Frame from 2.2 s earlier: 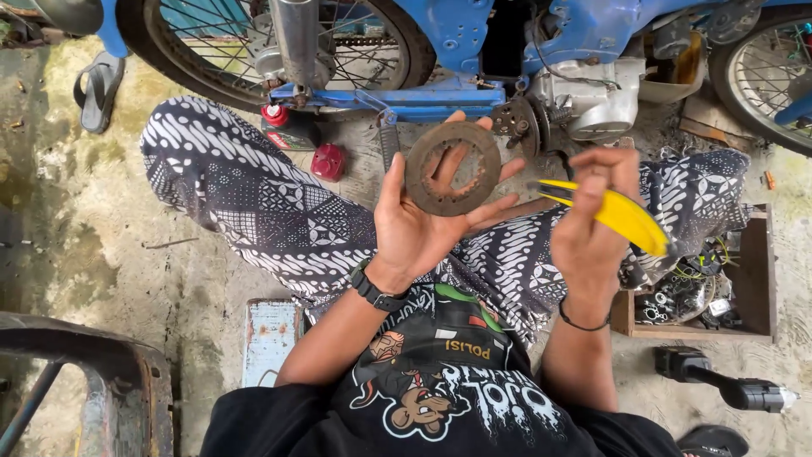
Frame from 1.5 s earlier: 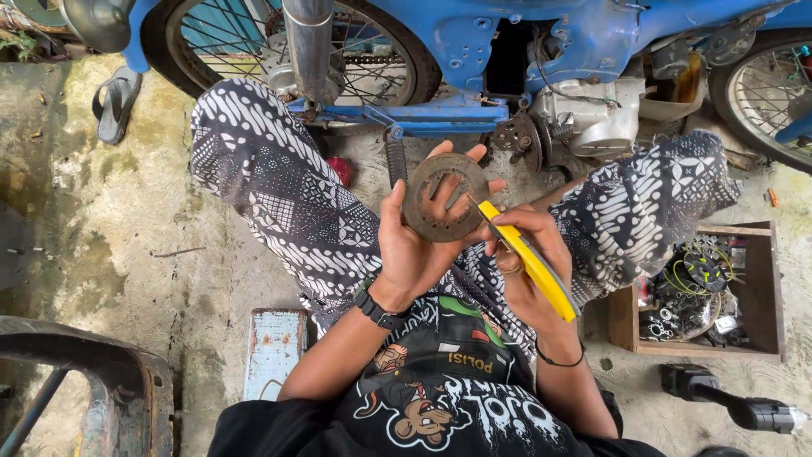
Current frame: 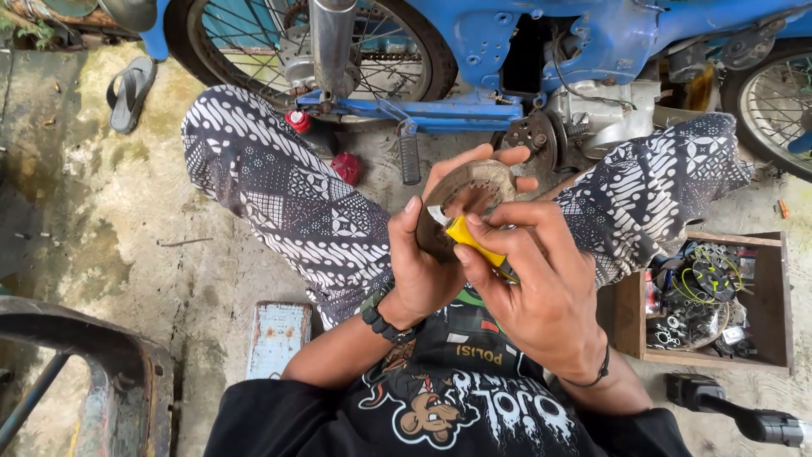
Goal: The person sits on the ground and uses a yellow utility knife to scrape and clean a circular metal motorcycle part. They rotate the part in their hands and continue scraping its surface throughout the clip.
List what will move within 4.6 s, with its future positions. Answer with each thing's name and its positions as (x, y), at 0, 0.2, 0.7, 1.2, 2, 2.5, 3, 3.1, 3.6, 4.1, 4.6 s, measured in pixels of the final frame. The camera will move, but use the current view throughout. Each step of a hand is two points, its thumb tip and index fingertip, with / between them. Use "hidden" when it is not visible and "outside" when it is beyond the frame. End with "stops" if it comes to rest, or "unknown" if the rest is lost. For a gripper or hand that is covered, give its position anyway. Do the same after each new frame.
round toothed metal clutch plate: (463, 207) (462, 208) (461, 208) (460, 211) (462, 216) (463, 227) (462, 224) stops
yellow utility knife: (477, 242) (479, 234) (479, 247) (479, 247) (516, 221) (523, 213) (517, 218) (510, 225) (510, 222) (524, 215) (516, 215)
left hand: (413, 202)/(486, 157) (417, 205)/(485, 161) (412, 212)/(474, 167) (409, 216)/(473, 175) (412, 210)/(478, 172) (421, 218)/(485, 178) (427, 218)/(479, 186) (425, 219)/(477, 182) (426, 221)/(473, 197) (429, 217)/(478, 186) (431, 218)/(473, 199)
right hand: (465, 249)/(475, 230) (468, 245)/(481, 224) (466, 249)/(473, 229) (467, 252)/(475, 229) (503, 220)/(502, 195) (489, 195)/(508, 191) (481, 197)/(504, 202) (476, 208)/(496, 208) (474, 206)/(501, 208) (485, 185)/(508, 195) (480, 192)/(507, 201)

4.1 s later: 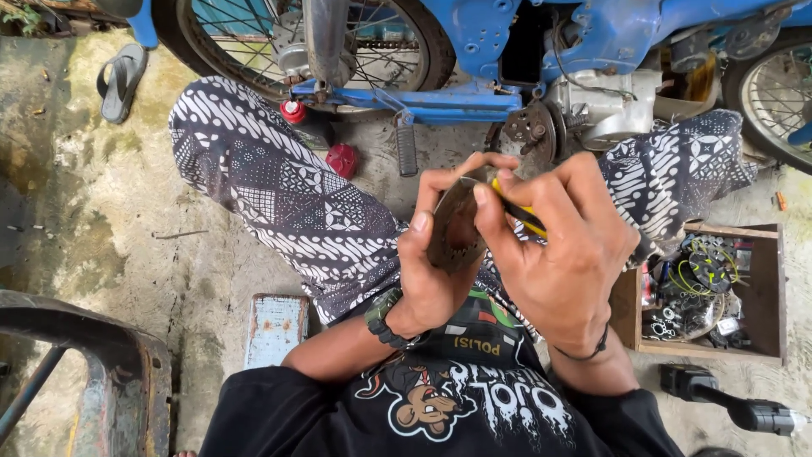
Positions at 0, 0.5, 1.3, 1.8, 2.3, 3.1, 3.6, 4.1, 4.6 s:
round toothed metal clutch plate: (458, 221) (459, 218) (455, 211) (458, 215) (457, 218) (451, 207) (446, 210) stops
yellow utility knife: (521, 213) (513, 213) (494, 219) (501, 219) (509, 218) (465, 231) (464, 218) (481, 204) (464, 205)
left hand: (425, 215)/(475, 183) (427, 216)/(470, 196) (421, 216)/(466, 191) (426, 210)/(470, 189) (427, 211)/(473, 191) (389, 205)/(469, 181) (374, 212)/(471, 174) (378, 208)/(474, 178) (395, 211)/(463, 187)
right hand: (482, 183)/(505, 192) (477, 190)/(504, 199) (461, 205)/(484, 210) (467, 203)/(492, 202) (473, 194)/(494, 199) (437, 222)/(466, 228) (435, 218)/(477, 227) (455, 191)/(479, 191) (437, 204)/(477, 209)

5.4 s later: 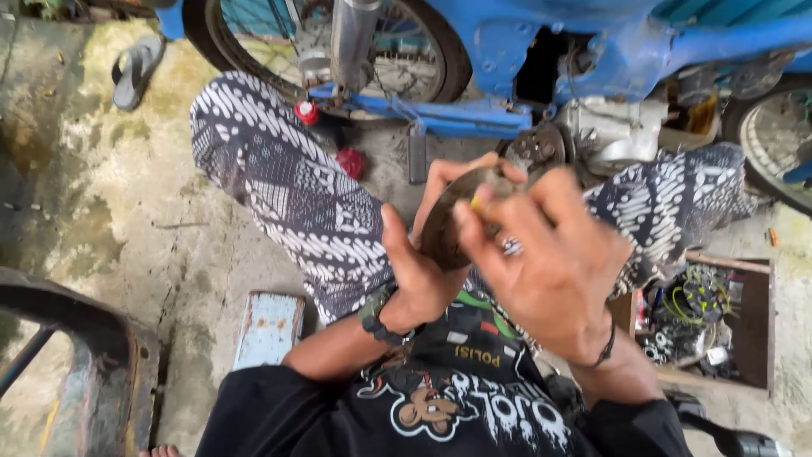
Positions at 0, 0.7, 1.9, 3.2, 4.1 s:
yellow utility knife: (483, 208) (490, 201) (472, 210) (481, 199) (497, 197)
left hand: (384, 214)/(481, 196) (385, 209)/(494, 189) (369, 202)/(488, 182) (364, 193)/(501, 162) (375, 206)/(511, 177)
right hand: (458, 210)/(493, 210) (463, 203)/(498, 198) (441, 216)/(482, 214) (450, 199)/(495, 211) (465, 192)/(509, 193)

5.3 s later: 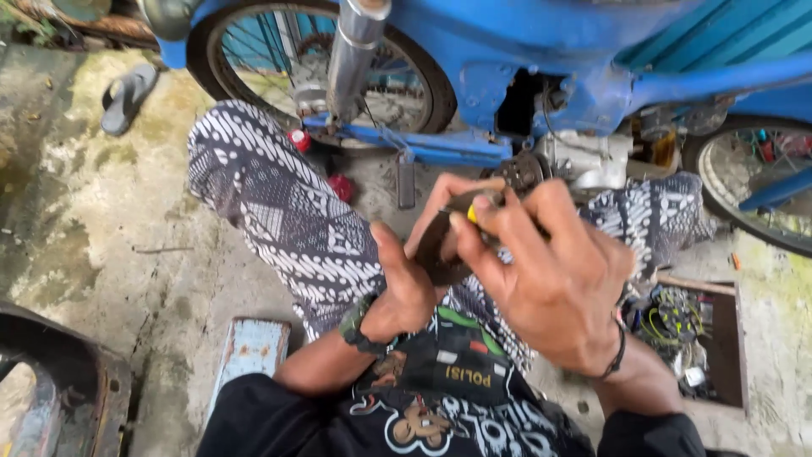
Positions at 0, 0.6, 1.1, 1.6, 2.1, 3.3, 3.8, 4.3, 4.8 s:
round toothed metal clutch plate: (448, 237) (454, 221) (452, 230) (448, 230) (451, 226) (462, 210) (473, 197) (483, 189) (488, 175)
yellow utility knife: (481, 220) (460, 239) (492, 210) (470, 221) (469, 232) (557, 244) (551, 246) (570, 233) (579, 201)
left hand: (377, 228)/(496, 207) (368, 233)/(486, 199) (377, 223)/(491, 196) (369, 231)/(489, 195) (373, 235)/(483, 197) (405, 200)/(477, 155) (422, 178)/(469, 139) (416, 151)/(453, 153) (435, 151)/(526, 127)
right hand: (454, 220)/(490, 214) (432, 239)/(473, 242) (462, 206)/(500, 203) (446, 228)/(488, 229) (446, 235)/(484, 235) (529, 251)/(543, 208) (507, 222)/(521, 205) (512, 205)/(508, 200) (536, 180)/(539, 158)

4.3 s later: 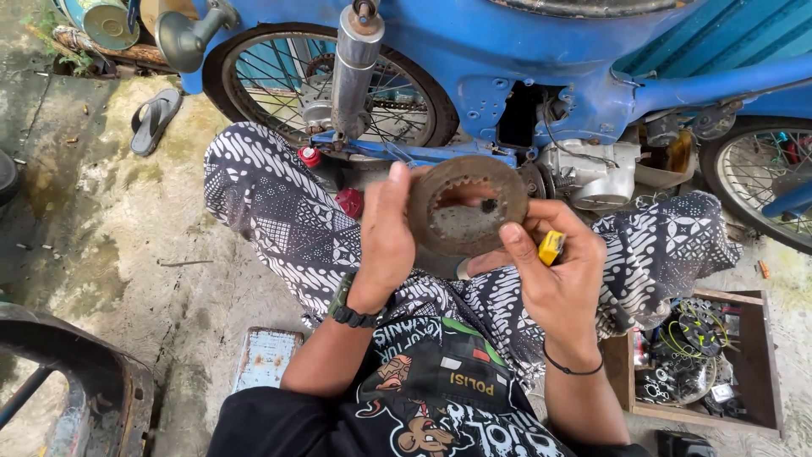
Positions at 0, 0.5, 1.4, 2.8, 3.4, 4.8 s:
round toothed metal clutch plate: (467, 206) (471, 193) (472, 192) (436, 203) (389, 223) (403, 229)
yellow utility knife: (551, 248) (562, 216) (551, 192) (484, 201) (435, 207) (456, 236)
left hand: (401, 172)/(439, 172) (416, 173)/(507, 145) (421, 169)/(498, 138) (401, 192)/(461, 153) (357, 224)/(396, 190) (377, 225)/(413, 208)
right hand: (494, 221)/(490, 216) (518, 196)/(522, 174) (532, 176)/(524, 137) (446, 182)/(473, 190) (398, 186)/(411, 189) (412, 218)/(436, 220)

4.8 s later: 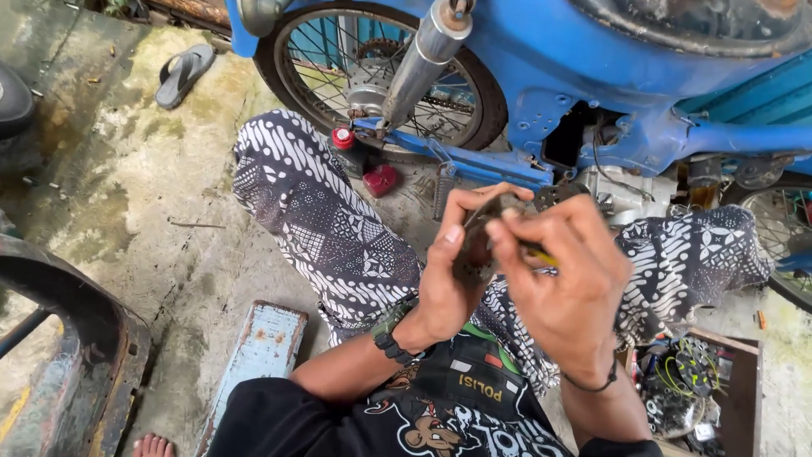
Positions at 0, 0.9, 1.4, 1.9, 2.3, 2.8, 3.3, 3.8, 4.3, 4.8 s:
round toothed metal clutch plate: (481, 237) (508, 238) (514, 235) (512, 236) (536, 245) stops
yellow utility knife: (537, 254) (557, 266) (564, 269) (572, 272) (578, 274) hidden hidden hidden hidden hidden
left hand: (458, 230)/(491, 217) (486, 227)/(524, 217) (489, 221)/(535, 220) (484, 221)/(538, 213) (510, 228)/(563, 223) (511, 228)/(561, 227) (506, 225)/(556, 224) (509, 225)/(550, 224) stops
right hand: (493, 228)/(515, 233) (518, 234)/(543, 249) (504, 236)/(527, 242) (517, 224)/(542, 233) (538, 237)/(559, 250) (533, 239)/(562, 247) (533, 242)/(558, 249) (542, 228)/(570, 237) (540, 233)/(567, 244) (539, 224)/(566, 238)

